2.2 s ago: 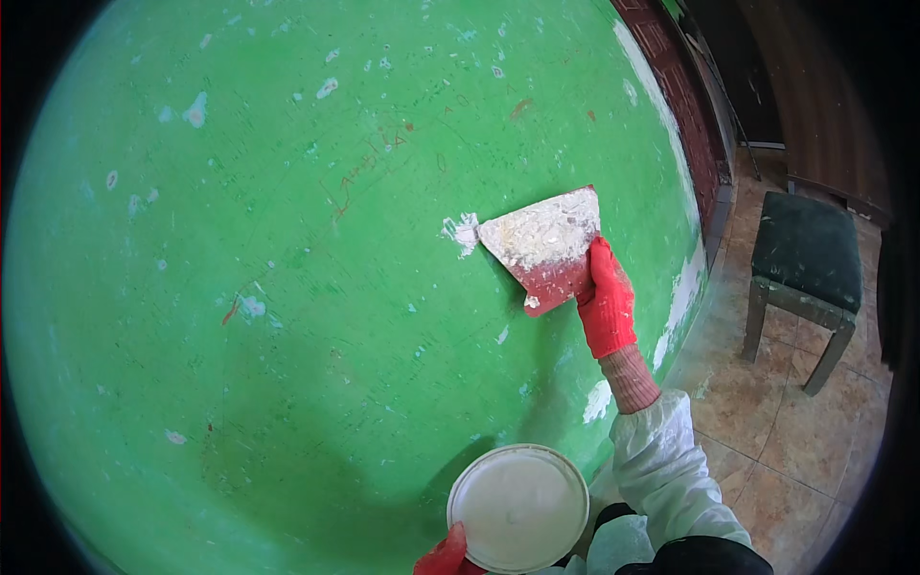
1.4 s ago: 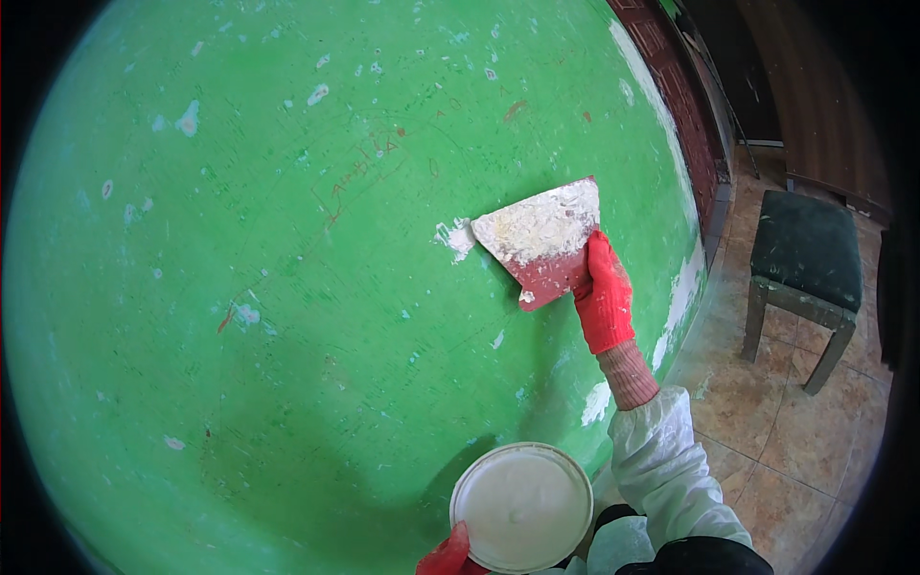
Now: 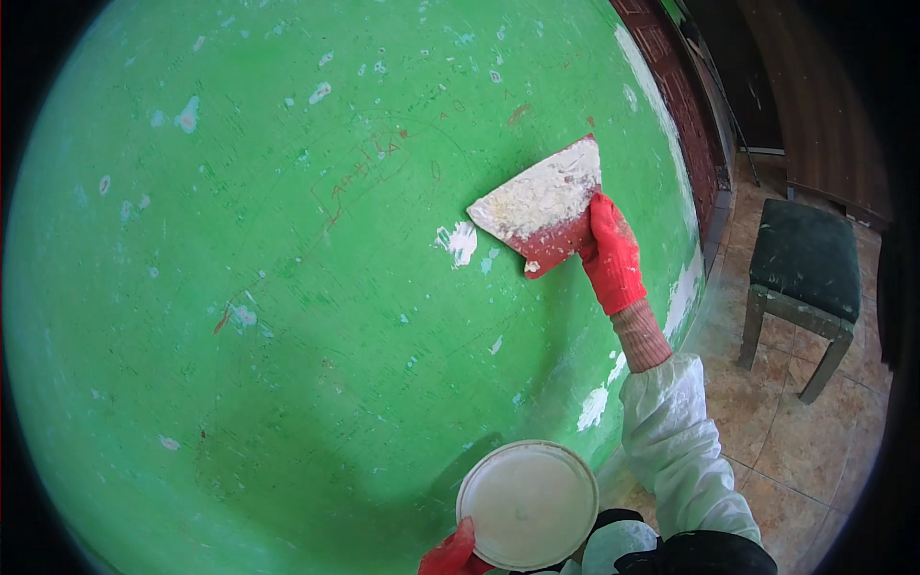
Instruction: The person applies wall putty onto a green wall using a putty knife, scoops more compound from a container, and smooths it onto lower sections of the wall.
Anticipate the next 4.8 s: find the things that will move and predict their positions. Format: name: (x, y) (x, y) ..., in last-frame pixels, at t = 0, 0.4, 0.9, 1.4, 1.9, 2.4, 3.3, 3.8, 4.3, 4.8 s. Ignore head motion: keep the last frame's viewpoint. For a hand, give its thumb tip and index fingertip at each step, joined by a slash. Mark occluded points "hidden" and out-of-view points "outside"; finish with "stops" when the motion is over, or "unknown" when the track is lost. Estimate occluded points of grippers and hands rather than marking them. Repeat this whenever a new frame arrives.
red putty knife: (543, 210) (534, 213) (559, 275) (503, 319) (561, 300) (609, 396) (547, 284) (555, 249) (517, 163) (493, 153)
round white putty container: (528, 506) (528, 504) (526, 506) (516, 518) (513, 524) (515, 511) (521, 510) (530, 506) stops
left hand: (463, 528)/(485, 524) (484, 543)/(473, 515) (461, 530)/(483, 531) (462, 547)/(473, 541) (445, 553)/(468, 543) (455, 534)/(474, 530) (463, 534)/(484, 523) (470, 528)/(489, 521) (471, 526)/(489, 517) (463, 524)/(491, 521)
right hand: (603, 199)/(585, 202) (591, 206)/(574, 208) (603, 282)/(605, 254) (569, 278)/(553, 294) (612, 254)/(589, 259) (642, 364)/(627, 396) (583, 226)/(573, 222) (571, 182)/(560, 186) (537, 88)/(528, 89) (494, 73)/(492, 77)

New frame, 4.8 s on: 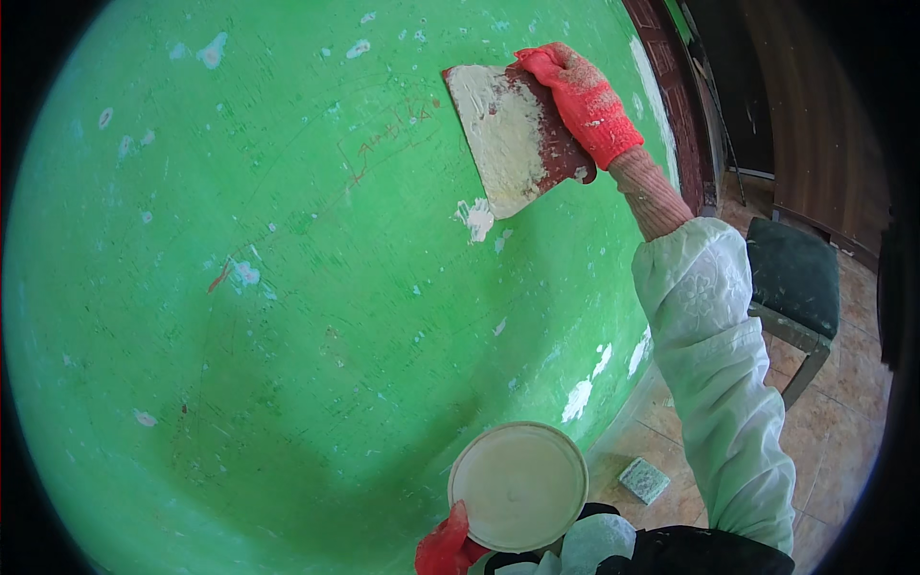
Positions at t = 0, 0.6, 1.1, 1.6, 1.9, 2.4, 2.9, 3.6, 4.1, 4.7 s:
red putty knife: (515, 135) (505, 140) (534, 148) (535, 159) (535, 166) (535, 166) (600, 241) (563, 265) (545, 283) (503, 288)
left hand: (455, 511)/(481, 507) (453, 512)/(479, 510) (454, 512)/(477, 506) (451, 512)/(476, 508) (454, 512)/(476, 505) (453, 514)/(475, 506) (465, 526)/(471, 512) (476, 534)/(471, 507) (470, 530)/(468, 514) (449, 520)/(470, 513)
right hand: (531, 58)/(524, 62) (531, 61)/(518, 65) (559, 80)/(550, 81) (569, 91)/(559, 94) (573, 107)/(561, 109) (595, 117)/(581, 113) (633, 269)/(642, 233) (614, 272)/(594, 283) (575, 323)/(577, 300) (525, 338)/(513, 323)

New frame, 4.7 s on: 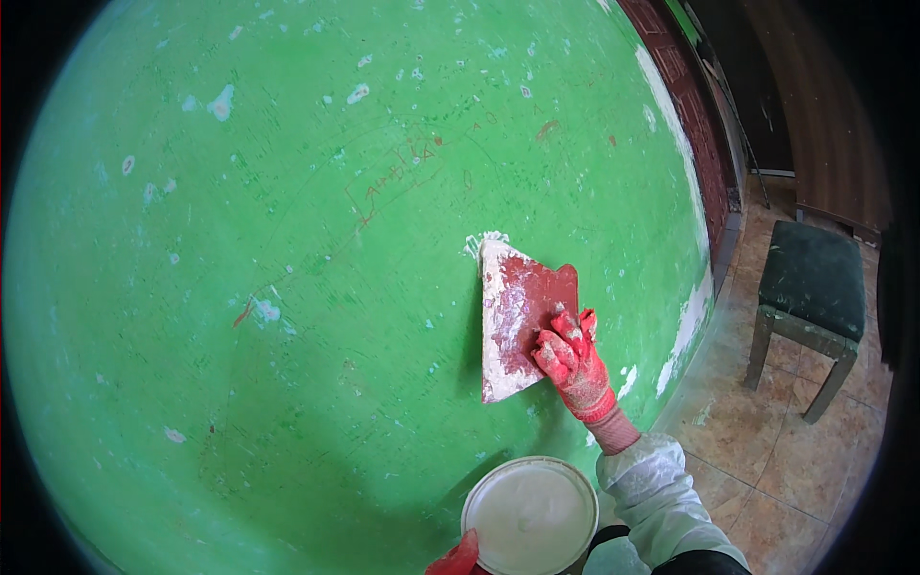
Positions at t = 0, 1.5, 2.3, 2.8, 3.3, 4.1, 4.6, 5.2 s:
red putty knife: (520, 316) (561, 263) (553, 250) (549, 252) (555, 260) (564, 228) (568, 233) (573, 220)
round white putty container: (529, 516) (542, 513) stops
left hand: (466, 541)/(488, 534) (479, 536)/(496, 528) (482, 529)/(499, 523) stops
right hand: (545, 365)/(530, 350) (614, 253)/(599, 261) (613, 244)/(596, 247) (604, 246)/(589, 249) (606, 243)/(591, 249) (616, 224)/(600, 234) (620, 225)/(603, 238) (624, 219)/(611, 231)

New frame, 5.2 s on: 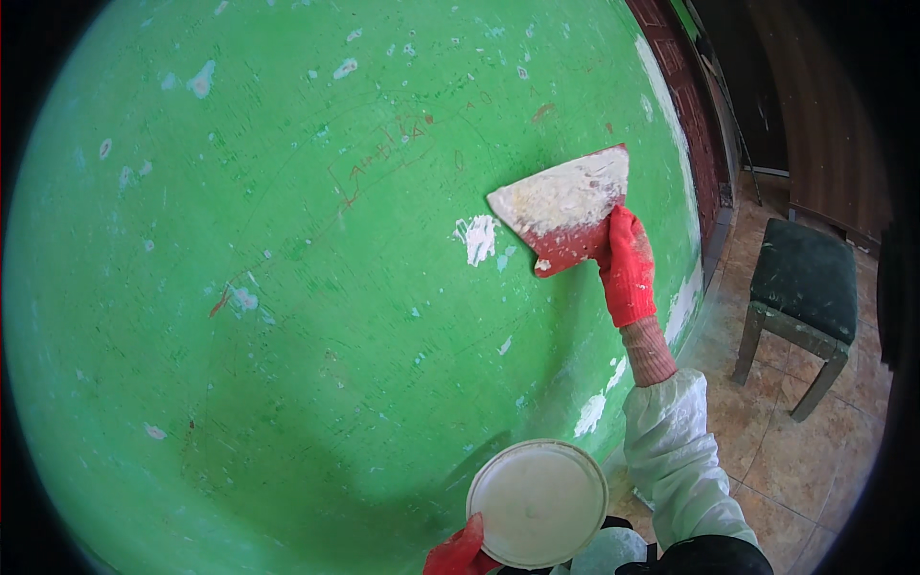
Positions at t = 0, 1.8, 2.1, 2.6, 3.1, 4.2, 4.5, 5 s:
red putty knife: (566, 207) (563, 279) (544, 297) (643, 353) (693, 415) (516, 160) (512, 163) (517, 167)
round white putty container: (536, 505) (544, 502) (541, 503) (540, 504) (549, 488) (540, 494) (543, 493) (550, 488)
left hand: (473, 525)/(493, 517) (481, 523)/(501, 517) (477, 524)/(498, 518) (477, 525)/(495, 518) (488, 511)/(507, 506) (478, 515)/(497, 513) stops
right hand: (621, 208)/(605, 219) (625, 254)/(604, 258) (608, 269)/(591, 271) (666, 295)/(636, 317) (708, 435)/(700, 424) (488, 141)/(481, 142) (489, 140)/(470, 142) (466, 152)/(452, 149)

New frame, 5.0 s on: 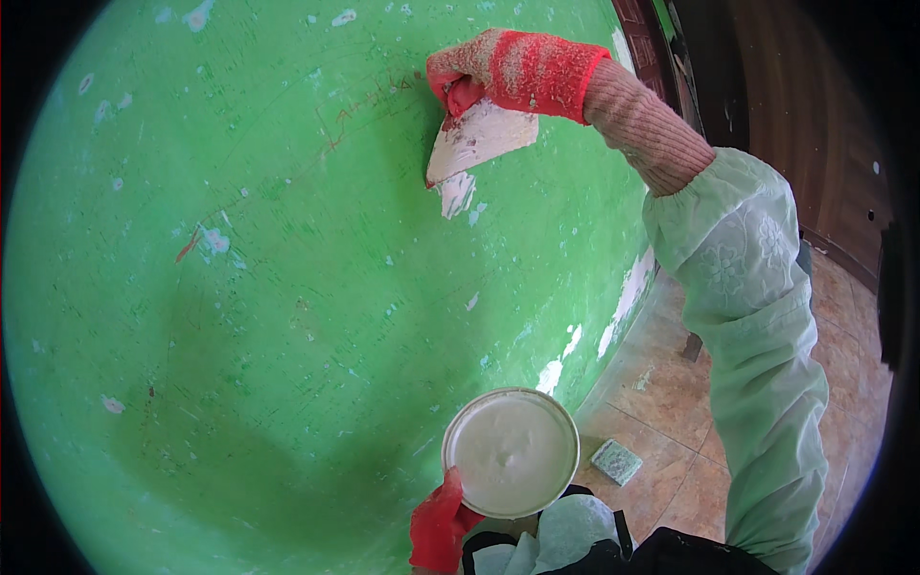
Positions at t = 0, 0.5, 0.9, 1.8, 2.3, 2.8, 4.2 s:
red putty knife: (477, 135) (463, 153) (501, 217) (555, 265) (524, 213) (493, 207) (499, 224)
round white putty container: (510, 451) (501, 454) (503, 456) (487, 478) (481, 472) (479, 469) (489, 466)
left hand: (442, 479)/(460, 476) (440, 479)/(459, 477) (442, 481)/(462, 477) (430, 505)/(449, 497) (425, 503)/(443, 491) (424, 499)/(437, 492) (429, 492)/(452, 489)
right hand: (428, 118)/(415, 115) (437, 138)/(424, 133) (492, 195)/(484, 189) (599, 213)/(591, 217) (508, 281)/(490, 257) (471, 280)/(448, 261) (502, 293)/(471, 271)

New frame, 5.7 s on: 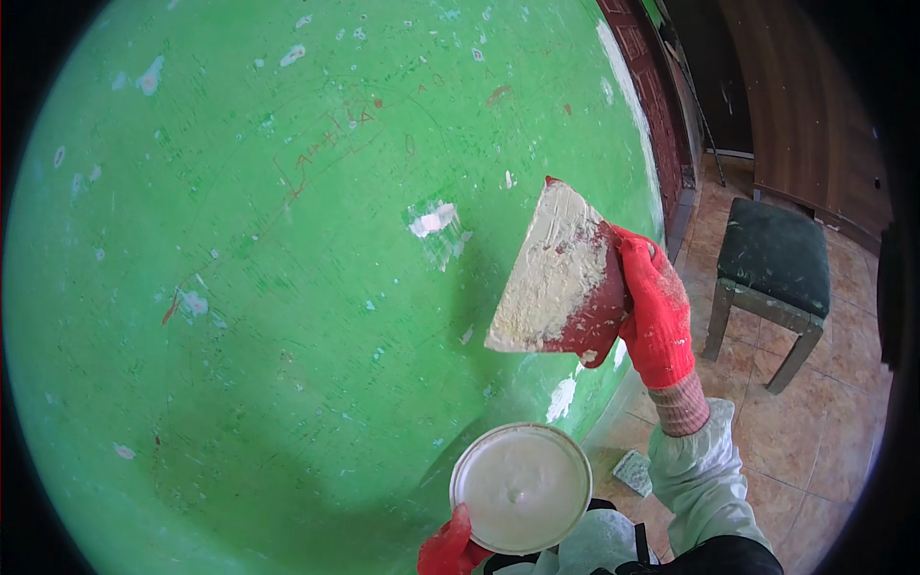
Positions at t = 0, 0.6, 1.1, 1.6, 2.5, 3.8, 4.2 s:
red putty knife: (561, 276) (626, 369) (672, 387) (631, 324) (493, 242) (501, 232) (510, 245)
right hand: (635, 244)/(606, 238) (650, 372)/(646, 339) (713, 388)/(693, 372) (682, 309)/(676, 304) (469, 309)/(460, 287) (481, 298)/(467, 270) (495, 316)/(481, 288)

